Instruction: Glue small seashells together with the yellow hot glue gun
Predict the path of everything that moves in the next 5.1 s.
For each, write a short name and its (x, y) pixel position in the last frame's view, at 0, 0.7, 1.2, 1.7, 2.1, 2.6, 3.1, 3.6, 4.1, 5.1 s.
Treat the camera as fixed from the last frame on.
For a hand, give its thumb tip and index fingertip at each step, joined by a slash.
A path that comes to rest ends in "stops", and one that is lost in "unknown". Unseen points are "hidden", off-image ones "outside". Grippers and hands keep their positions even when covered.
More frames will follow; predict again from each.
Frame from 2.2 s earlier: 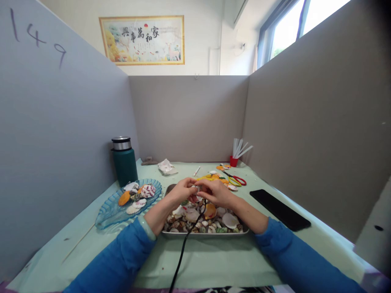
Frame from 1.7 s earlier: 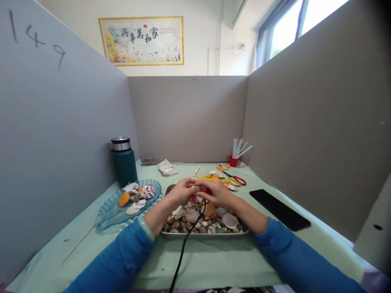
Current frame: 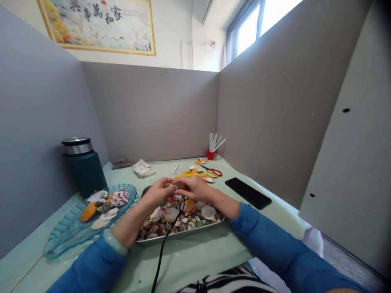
small white seashell cluster: (175, 187) (174, 189) (174, 186) (170, 178) (173, 190) stops
left hand: (180, 187)/(178, 185) (133, 200)/(137, 191) (142, 218)/(148, 208) (168, 173)/(168, 175) (178, 190)/(178, 189) (178, 191)/(177, 189) (178, 189)/(176, 190) (178, 191)/(177, 190) (179, 190)/(178, 189) (179, 190)/(178, 194)
right hand: (178, 193)/(174, 185) (176, 194)/(174, 188) (176, 192)/(175, 184) (174, 183)/(173, 175) (176, 193)/(172, 186) (176, 196)/(170, 188) (176, 195)/(172, 186) stops

